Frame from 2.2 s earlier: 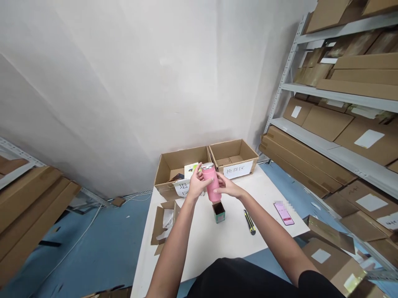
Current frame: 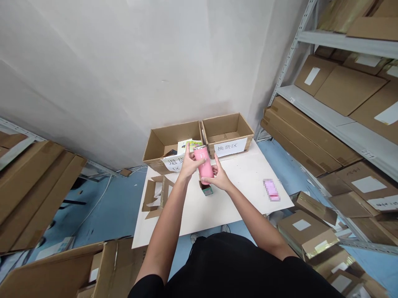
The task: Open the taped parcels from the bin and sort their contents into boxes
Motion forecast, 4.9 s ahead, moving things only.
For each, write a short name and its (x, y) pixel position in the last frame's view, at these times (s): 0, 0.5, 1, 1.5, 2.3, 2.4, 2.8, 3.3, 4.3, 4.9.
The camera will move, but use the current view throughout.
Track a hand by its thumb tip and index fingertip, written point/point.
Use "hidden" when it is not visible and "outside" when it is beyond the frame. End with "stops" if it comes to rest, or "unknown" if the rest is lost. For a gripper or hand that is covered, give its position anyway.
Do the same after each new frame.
pink tumbler: (204, 163) (201, 169) (200, 175) (203, 185) hidden hidden hidden hidden hidden hidden
small green and white product box: (206, 190) (206, 190) (206, 190) (205, 185) (209, 189) (210, 189) (210, 188) (211, 181) (225, 134) (231, 132)
left hand: (205, 158)/(187, 143) (202, 165)/(198, 150) (201, 175)/(194, 165) (204, 189)/(203, 180) (200, 191)/(202, 185) (200, 191)/(203, 185) (201, 193)/(202, 186) (205, 181)/(203, 176) (201, 138)/(198, 132) (152, 193)/(154, 186)
right hand: (203, 178)/(215, 154) (206, 182)/(210, 162) (207, 182)/(209, 187) (206, 183)/(208, 190) (206, 190)/(208, 187) (206, 190)/(208, 186) (207, 191)/(207, 188) (208, 179)/(210, 177) (219, 136)/(219, 129) (165, 185)/(161, 176)

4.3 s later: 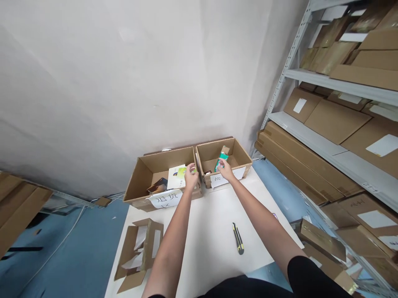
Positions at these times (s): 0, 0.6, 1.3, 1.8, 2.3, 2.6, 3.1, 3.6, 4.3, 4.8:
open cardboard box with white packing paper: (140, 251) (145, 251) (173, 236) (282, 234) outside outside outside hidden hidden hidden
left hand: (198, 172)/(194, 164) (134, 251)/(138, 238) (153, 278)/(156, 277) (280, 281)/(283, 278) outside outside (231, 296)/(235, 275) outside outside outside
right hand: (217, 168)/(217, 160) (152, 237)/(148, 224) (173, 269)/(169, 272) outside/(305, 297) outside outside (256, 289)/(251, 268) outside outside outside

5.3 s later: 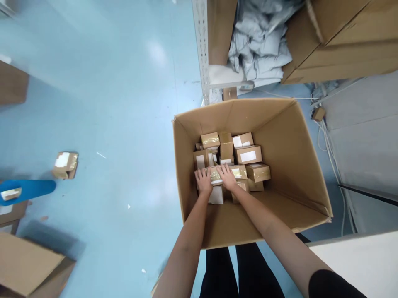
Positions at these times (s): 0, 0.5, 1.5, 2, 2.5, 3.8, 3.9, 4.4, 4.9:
small taped parcel with white label: (213, 175) (262, 189) outside outside outside outside outside outside outside
left hand: (209, 181)/(208, 167) (247, 198)/(263, 174) outside outside outside outside outside outside outside
right hand: (224, 180)/(216, 167) (269, 205)/(272, 176) outside outside outside outside outside outside outside

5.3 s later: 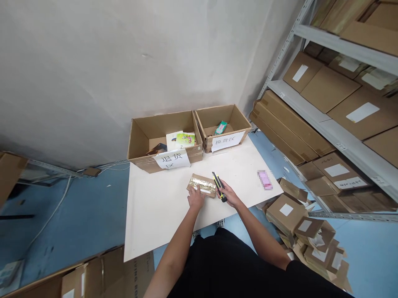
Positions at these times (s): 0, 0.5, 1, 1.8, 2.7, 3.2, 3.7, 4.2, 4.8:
black and yellow utility knife: (219, 186) (221, 184) (221, 184) (220, 180) (218, 183) (220, 188) (210, 177) (217, 178) (222, 184)
left hand: (204, 193)/(197, 185) (204, 193)/(197, 185) (204, 193)/(197, 185) (204, 192)/(197, 184) (201, 196)/(199, 182) (202, 195)/(199, 183) (193, 197)/(188, 192) (199, 194)/(205, 182) (208, 191)/(204, 181)
right hand: (219, 188)/(216, 178) (221, 186)/(218, 177) (221, 185)/(217, 177) (217, 186)/(218, 178) (218, 185)/(218, 180) (222, 190)/(220, 185) (206, 181)/(213, 173) (218, 180)/(219, 174) (223, 186)/(221, 181)

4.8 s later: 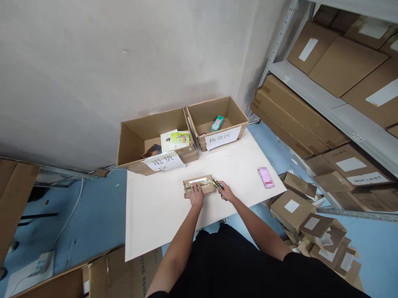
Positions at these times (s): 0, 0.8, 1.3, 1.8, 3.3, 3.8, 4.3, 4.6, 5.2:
black and yellow utility knife: (218, 185) (217, 175) (205, 185) (185, 196) (194, 201) (206, 186) (210, 184) (208, 187) (205, 184)
small taped parcel with white label: (199, 186) (204, 187) (184, 195) (164, 203) (173, 197) (182, 195) (187, 193) stops
left hand: (204, 192)/(199, 182) (206, 202)/(200, 189) (182, 207)/(177, 196) unknown
right hand: (218, 187)/(216, 182) (211, 179)/(215, 177) (196, 183)/(198, 188) (170, 199)/(172, 199) (185, 215)/(181, 206) (192, 197)/(199, 185) (206, 186)/(207, 186) (204, 187)/(206, 189) (197, 189)/(203, 186)

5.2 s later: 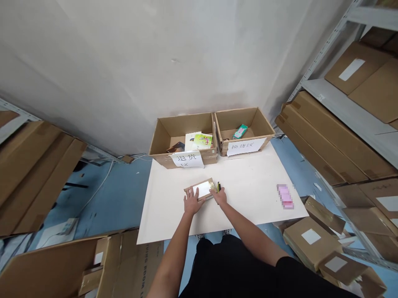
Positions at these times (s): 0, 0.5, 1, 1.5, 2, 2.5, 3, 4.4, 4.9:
black and yellow utility knife: (218, 188) (216, 170) (232, 186) (230, 183) (233, 194) (236, 193) stops
small taped parcel with white label: (201, 191) (209, 189) (219, 194) (212, 188) (211, 187) (205, 191) (204, 191) (202, 194) (202, 196)
left hand: (205, 198)/(198, 188) (205, 200)/(203, 196) (215, 201)/(220, 188) (212, 195)/(208, 186) (212, 195)/(208, 186) (200, 194)/(196, 189) (200, 194)/(194, 188) (199, 196)/(197, 195) (196, 197)/(196, 195)
right hand: (212, 190)/(218, 189) (211, 176)/(217, 171) (228, 194)/(233, 186) (232, 184)/(230, 182) (234, 194)/(234, 195) (244, 190)/(247, 186) (209, 189)/(217, 184) (204, 191)/(215, 183) (201, 196)/(213, 185)

